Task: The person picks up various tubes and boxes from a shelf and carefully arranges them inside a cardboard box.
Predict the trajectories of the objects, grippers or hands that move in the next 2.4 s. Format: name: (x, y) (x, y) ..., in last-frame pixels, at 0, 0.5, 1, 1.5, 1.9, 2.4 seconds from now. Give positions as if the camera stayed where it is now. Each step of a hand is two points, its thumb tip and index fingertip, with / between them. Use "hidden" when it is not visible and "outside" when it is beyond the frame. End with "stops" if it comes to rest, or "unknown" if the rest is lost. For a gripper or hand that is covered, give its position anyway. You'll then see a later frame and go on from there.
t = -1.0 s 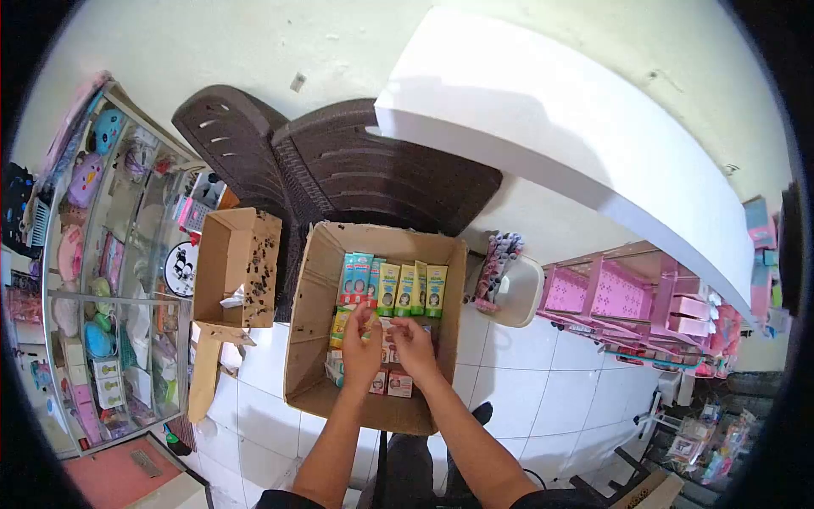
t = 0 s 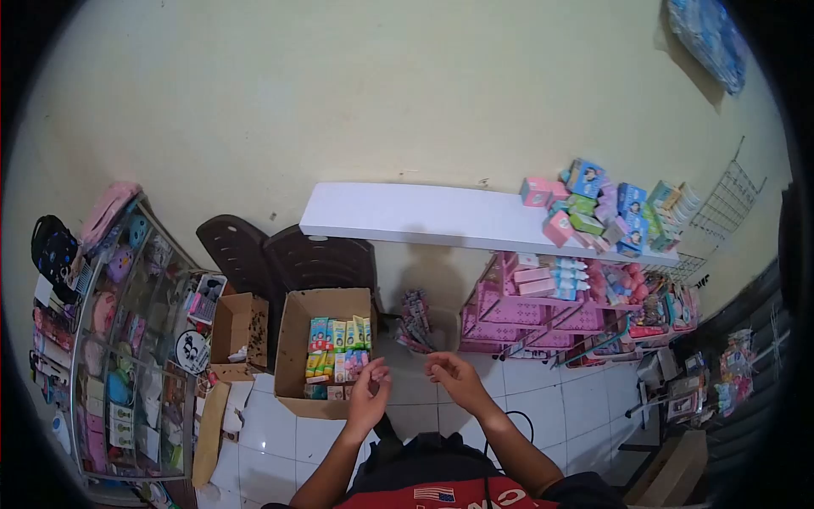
left hand: (388, 378)/(382, 360) (478, 381)/(473, 359) (514, 339)/(510, 318) (536, 215)/(536, 194) (538, 206)/(540, 184) (533, 203)/(533, 185)
right hand: (434, 368)/(429, 358) (539, 367)/(534, 354) (572, 326)/(567, 313) (578, 253)/(578, 241) (559, 244)/(573, 227) (547, 235)/(566, 223)

